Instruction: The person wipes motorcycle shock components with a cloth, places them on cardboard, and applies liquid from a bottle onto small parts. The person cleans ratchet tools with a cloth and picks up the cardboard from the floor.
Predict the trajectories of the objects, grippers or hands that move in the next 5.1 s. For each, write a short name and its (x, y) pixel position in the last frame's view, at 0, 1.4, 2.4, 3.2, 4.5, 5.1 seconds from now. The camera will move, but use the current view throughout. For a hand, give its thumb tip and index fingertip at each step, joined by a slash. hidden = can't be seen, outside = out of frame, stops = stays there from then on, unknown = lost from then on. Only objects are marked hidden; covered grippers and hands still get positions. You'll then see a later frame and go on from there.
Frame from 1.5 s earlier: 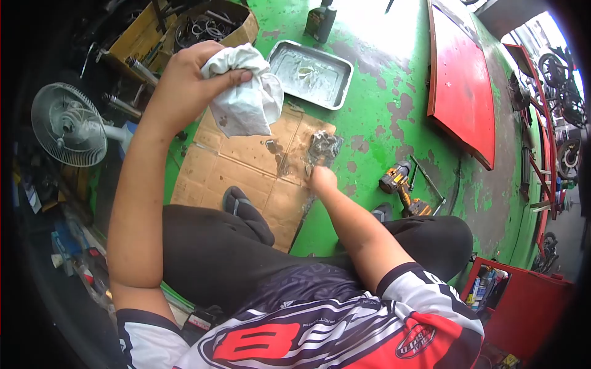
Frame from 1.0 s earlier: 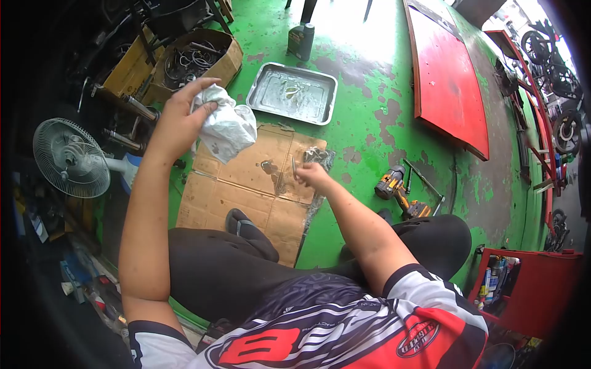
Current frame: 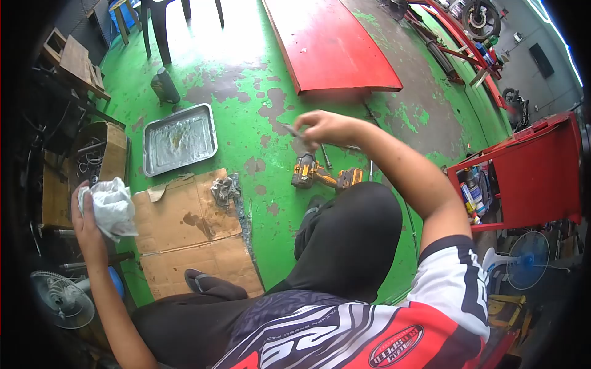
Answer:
white cloth: (113, 208) (231, 116) (148, 163) (149, 159) (216, 115) (207, 118)
short socket extension bar: (326, 158) (206, 102) (167, 158) (198, 148) (466, 200) hidden
left hand: (85, 195)/(89, 184) (213, 139)/(234, 108) (116, 156)/(122, 140) (125, 151)/(136, 135) (191, 106)/(208, 94) (182, 109)/(200, 96)
right hand: (305, 140)/(298, 139) (238, 122)/(255, 118) (190, 175)/(206, 183) (226, 160)/(238, 173) (470, 199)/(462, 198) (557, 185)/(548, 179)

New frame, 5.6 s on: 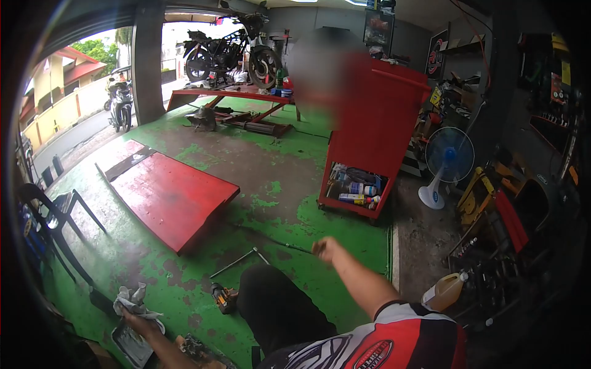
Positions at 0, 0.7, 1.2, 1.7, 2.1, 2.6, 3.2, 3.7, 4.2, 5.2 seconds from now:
white cloth: (133, 302) (162, 291) (207, 310) (166, 331) (167, 329) (145, 281) (140, 340) outside outside outside
chrome ratchet handle: (262, 257) (262, 257) (262, 257) (257, 252) (251, 243) (205, 231) (138, 300) (141, 282) (150, 288) (236, 353)
long chrome extension bar: (221, 271) (221, 271) (221, 271) (221, 271) (218, 269) (167, 274) hidden hidden hidden hidden
long chrome extension bar: (243, 257) (243, 257) (243, 257) (243, 257) (236, 251) (188, 246) (144, 316) (126, 268) (152, 298) hidden
left hand: (118, 304)/(121, 294) (147, 297)/(154, 286) (202, 312)/(198, 305) (146, 330)/(153, 325) (146, 332)/(154, 323) (145, 291)/(137, 284) (145, 341)/(137, 341) outside outside/(117, 365) outside
right hand: (319, 240)/(318, 240) (262, 231)/(260, 234) (208, 307)/(213, 307) (254, 256)/(259, 252) (245, 247)/(249, 243) (203, 238)/(198, 226) (135, 310)/(140, 305) (135, 264)/(142, 264) (143, 279)/(149, 277) (233, 352)/(230, 348)

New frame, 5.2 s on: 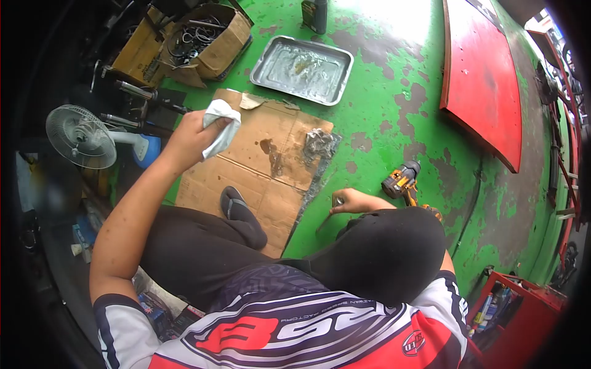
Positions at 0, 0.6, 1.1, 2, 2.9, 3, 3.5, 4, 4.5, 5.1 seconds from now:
white cloth: (222, 126) (232, 122) (104, 29) outside (99, 26) (109, 22) (240, 166) (227, 115) (228, 214) (229, 99)
chrome ratchet handle: (330, 214) (324, 229) stops
long chrome extension bar: hidden hidden hidden outside outside outside (218, 15) (297, 70) (308, 62) (320, 55)
left hand: (228, 120)/(228, 122) (236, 123)/(241, 101) (98, 23)/outside unknown
right hand: (332, 213)/(335, 205) (351, 168)/(336, 129) (156, 127)/(183, 86) (208, 57)/(187, 51) (129, 48)/(130, 22) (186, 14)/outside (123, 81)/(288, 44) outside/(336, 76) (173, 181)/(248, 168) outside/(362, 51)

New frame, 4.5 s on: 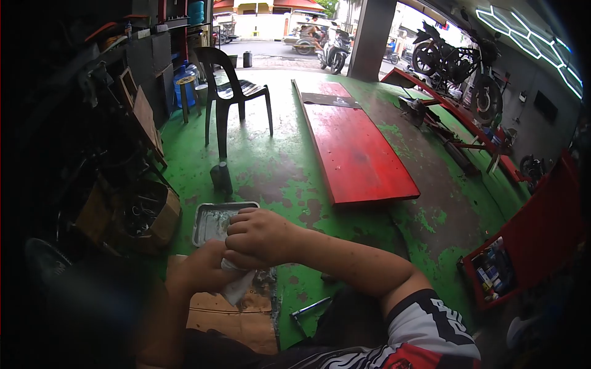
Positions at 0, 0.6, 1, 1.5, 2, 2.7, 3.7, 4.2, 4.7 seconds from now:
white cloth: (236, 280) (222, 239) (235, 258) (245, 264) (229, 248) (216, 232) (205, 254) (220, 270) (281, 267)
chrome ratchet handle: (299, 326) (299, 326) (299, 326) (299, 326) (299, 326) (299, 326) (299, 326) (299, 326) (307, 257)
long chrome extension bar: (239, 220) (241, 216) (278, 218) (336, 221) (442, 266) hidden hidden hidden hidden
long chrome extension bar: (313, 307) (313, 307) (313, 307) (313, 307) (313, 307) (313, 307) (313, 307) (298, 307) (295, 263)
left hand: (248, 271)/(246, 265) (229, 240)/(215, 240) (246, 250)/(238, 246) (255, 260)/(247, 260) (238, 242)/(235, 244) (225, 231)/(226, 229) (212, 250)/(208, 249) (223, 270)/(223, 266) (284, 273)/(276, 253)
right hand: (226, 254)/(243, 248) (248, 183)/(258, 210) (224, 229)/(239, 237) (369, 189)/(361, 206) (445, 258)/(439, 260) (551, 207)/(544, 205) (322, 290)/(323, 285) (305, 308)/(302, 306) (314, 265)/(302, 256)

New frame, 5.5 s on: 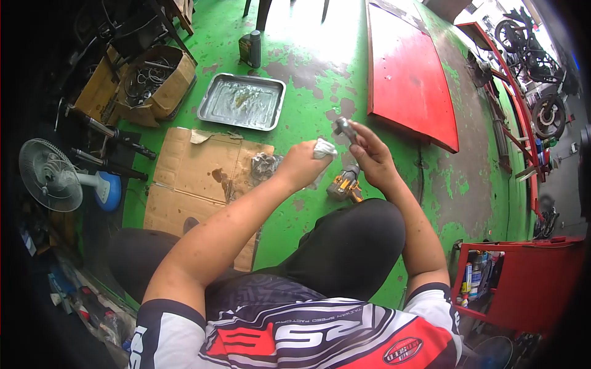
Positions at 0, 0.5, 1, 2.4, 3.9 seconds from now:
white cloth: (323, 149) (245, 129) (195, 91) (215, 98) (253, 125)
chrome ratchet handle: (351, 135) (341, 194) (412, 199) (370, 262) hidden
left hand: (332, 154)/(326, 154) (246, 124)/(248, 120) (201, 85)/(201, 83) (224, 95)/(228, 88) (256, 94)/(265, 98)
right hand: (353, 147)/(351, 120) (341, 204)/(344, 189) (413, 196)/(410, 192) (365, 268)/(367, 265) (278, 138)/(290, 152)

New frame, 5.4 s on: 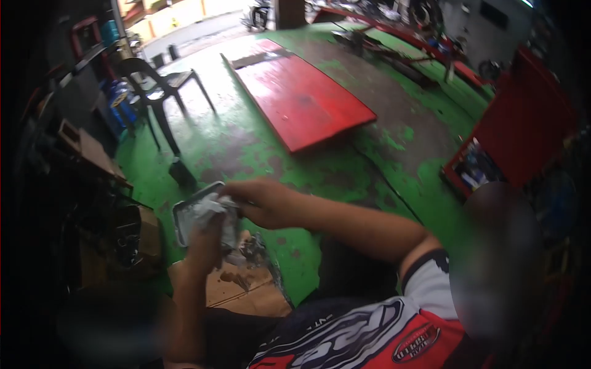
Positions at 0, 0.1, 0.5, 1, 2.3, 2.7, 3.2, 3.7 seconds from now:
white cloth: (215, 217) (194, 216) hidden hidden (212, 220) (216, 212) (222, 222) (209, 221)
long chrome extension bar: hidden hidden hidden hidden hidden (229, 199) (245, 180) (263, 159)
left hand: (217, 216)/(217, 205) (199, 213)/(191, 198) (150, 217)/(148, 207) (132, 227)/(129, 215) (219, 218)/(227, 212) (227, 215)/(226, 214) (242, 219)/(234, 212) (219, 224)/(217, 221)
right hand: (235, 206)/(221, 198) (212, 204)/(201, 195) (144, 216)/(140, 210) (127, 223)/(124, 219) (225, 210)/(221, 197) (230, 185)/(229, 174) (219, 203)/(238, 207) (283, 129)/(292, 150)

